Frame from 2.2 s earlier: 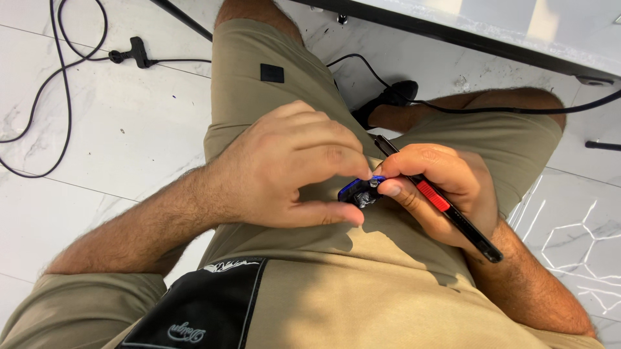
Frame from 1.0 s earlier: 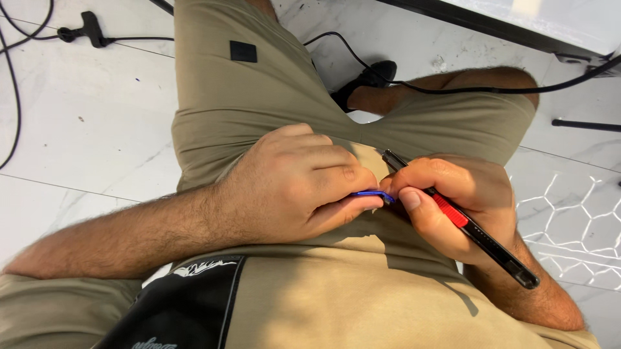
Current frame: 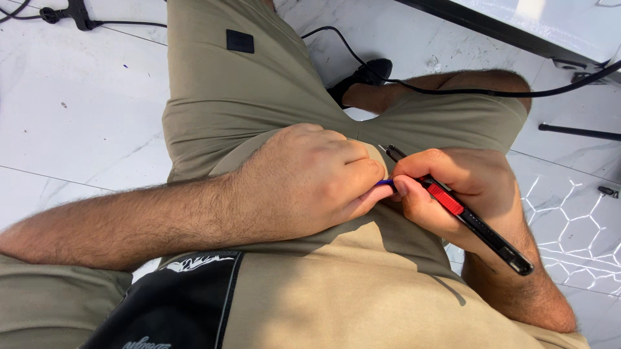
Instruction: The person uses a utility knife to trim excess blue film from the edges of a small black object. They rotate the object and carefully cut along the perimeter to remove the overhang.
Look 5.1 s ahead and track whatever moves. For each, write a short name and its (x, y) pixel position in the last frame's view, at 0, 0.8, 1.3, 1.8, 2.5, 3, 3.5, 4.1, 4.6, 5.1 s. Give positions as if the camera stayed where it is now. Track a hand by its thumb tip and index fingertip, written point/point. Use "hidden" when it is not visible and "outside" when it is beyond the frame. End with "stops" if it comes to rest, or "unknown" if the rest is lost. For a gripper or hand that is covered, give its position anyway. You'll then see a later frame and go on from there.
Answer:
black utility knife with red slider: (457, 209) (429, 191) (437, 180) (443, 220) (429, 216) (436, 218) (421, 214) (415, 220) (400, 221) (396, 228)
small black part wrapped in blue film: (383, 185) (359, 168) (351, 166) (354, 166) (352, 171) (354, 172) (349, 171) (344, 173) (339, 172) (339, 170)
left hand: (389, 188)/(360, 182) (357, 163)/(356, 156) (343, 151)/(343, 145) (352, 155)/(362, 145) (352, 152)/(363, 147) (352, 155)/(367, 152) (344, 151)/(352, 149) (343, 153)/(345, 150) (331, 148)/(353, 144) (328, 144)/(348, 140)
right hand: (400, 180)/(400, 186) (383, 160)/(377, 165) (396, 140)/(380, 126) (399, 190)/(415, 179) (392, 183)/(396, 184) (401, 188)/(408, 185) (393, 179)/(397, 180) (386, 187)/(393, 190) (370, 183)/(380, 182) (368, 190)/(382, 190)

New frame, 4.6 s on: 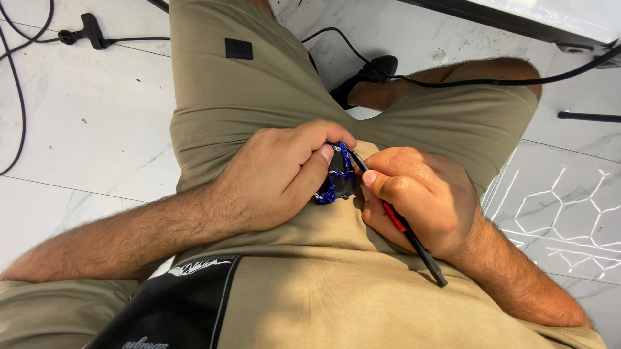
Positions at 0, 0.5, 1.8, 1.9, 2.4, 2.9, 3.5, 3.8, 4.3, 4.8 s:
black utility knife with red slider: (399, 219) (394, 226) (453, 240) (471, 194) (444, 187) (433, 195) (437, 197) (440, 201) (439, 201) (442, 193)
small black part wrapped in blue film: (336, 173) (335, 171) (335, 171) (341, 172) (371, 180) (370, 184) (376, 185) (372, 188) (382, 191) (379, 186)
left hand: (325, 149)/(349, 144) (322, 145)/(344, 140) (325, 152)/(341, 117) (337, 160)/(337, 128) (368, 178)/(360, 171) (369, 201)/(363, 202) (354, 194)/(345, 191) (381, 218)/(375, 187) (373, 188)/(347, 199) (342, 182)/(364, 192)
right hand: (368, 182)/(376, 180) (364, 189)/(378, 189) (408, 201)/(406, 188) (447, 180)/(423, 157) (390, 188)/(393, 161) (381, 213)/(393, 178) (380, 221)/(400, 181) (385, 218)/(414, 191) (378, 218)/(419, 197) (387, 211)/(424, 190)

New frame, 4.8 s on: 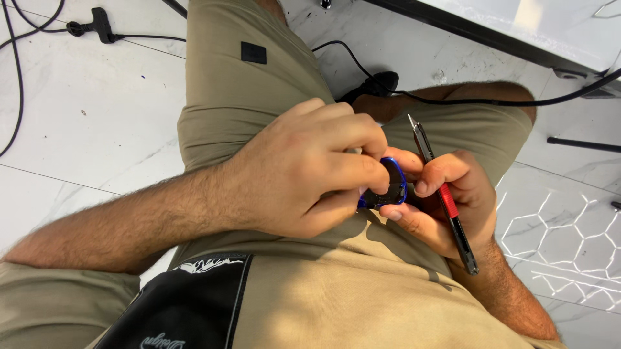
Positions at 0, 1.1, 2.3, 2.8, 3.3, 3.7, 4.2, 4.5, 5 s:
black utility knife with red slider: (444, 196) (411, 205) (431, 168) (442, 181) (443, 175) (438, 181) (434, 172) (432, 172) (434, 177)
small black part wrapped in blue film: (386, 185) (353, 196) (366, 158) (369, 159) (370, 157) (372, 166) (372, 159) (372, 164) (369, 172)
left hand: (353, 178)/(374, 188) (362, 184)/(370, 194) (357, 135)/(354, 143) (358, 138)/(357, 145) (369, 161)/(374, 125) (353, 144)/(357, 150) (380, 152)/(360, 147) (372, 151)/(361, 155) (359, 161)/(347, 161)
right hand: (391, 212)/(427, 193) (359, 214)/(394, 202) (385, 160)/(395, 143) (388, 155)/(392, 150) (392, 152)/(396, 151) (383, 161)/(391, 165) (387, 158)/(382, 147) (386, 151)/(377, 150) (383, 162)/(378, 163)

